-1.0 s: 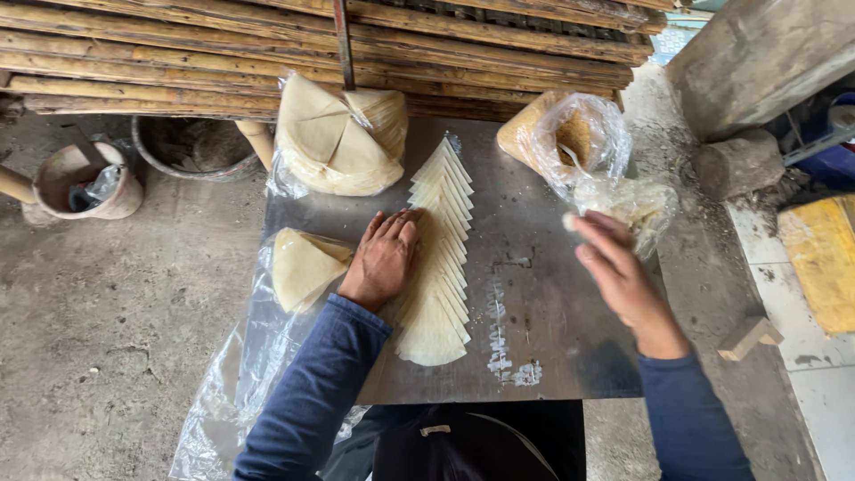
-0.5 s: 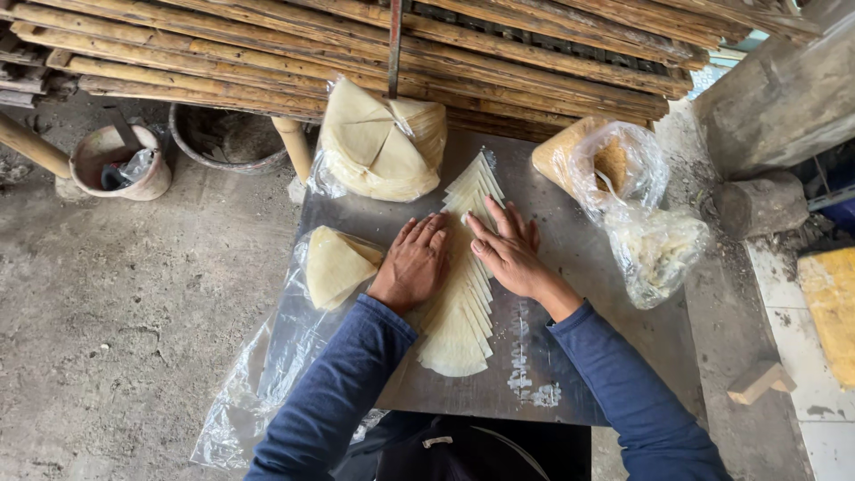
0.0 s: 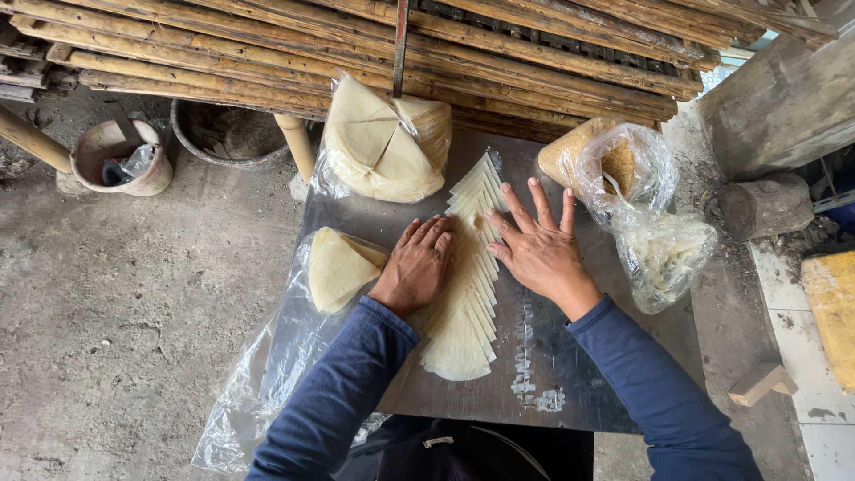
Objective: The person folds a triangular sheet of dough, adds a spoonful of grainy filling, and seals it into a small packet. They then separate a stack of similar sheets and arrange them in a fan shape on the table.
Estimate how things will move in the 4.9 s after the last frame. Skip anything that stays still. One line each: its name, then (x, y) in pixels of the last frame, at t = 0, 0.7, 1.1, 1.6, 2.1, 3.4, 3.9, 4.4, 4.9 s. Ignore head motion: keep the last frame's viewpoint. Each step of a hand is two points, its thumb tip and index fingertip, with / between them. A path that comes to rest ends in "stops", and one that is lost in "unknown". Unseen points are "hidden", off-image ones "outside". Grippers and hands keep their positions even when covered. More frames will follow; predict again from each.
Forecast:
small dab of white paste: (477, 219) (471, 205) (476, 193) hidden hidden hidden hidden hidden hidden
left hand: (448, 255)/(448, 229) (449, 261)/(448, 232) (458, 249)/(452, 224) (459, 222)/(463, 201) stops
right hand: (491, 248)/(489, 213) (479, 251)/(471, 211) (487, 226)/(477, 200) (498, 215)/(490, 204) (486, 219)/(479, 193) (503, 184)/(498, 164) (500, 169)/(493, 159) (501, 201)/(493, 180) (506, 191)/(497, 172)

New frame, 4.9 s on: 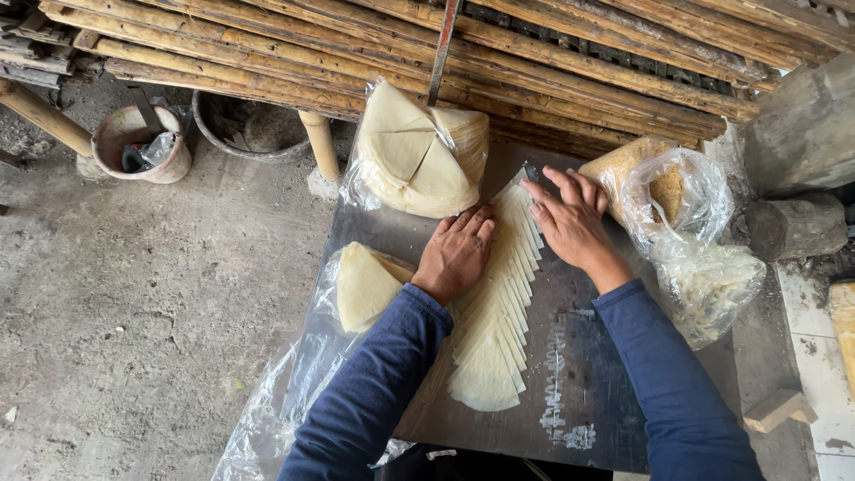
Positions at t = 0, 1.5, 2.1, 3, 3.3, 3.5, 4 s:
right hand: (536, 207)/(527, 186) (531, 202)/(532, 178) (530, 201)/(525, 178) (531, 233)/(531, 203) (534, 224)/(535, 192) (540, 204)/(543, 180) (565, 193)/(539, 189)

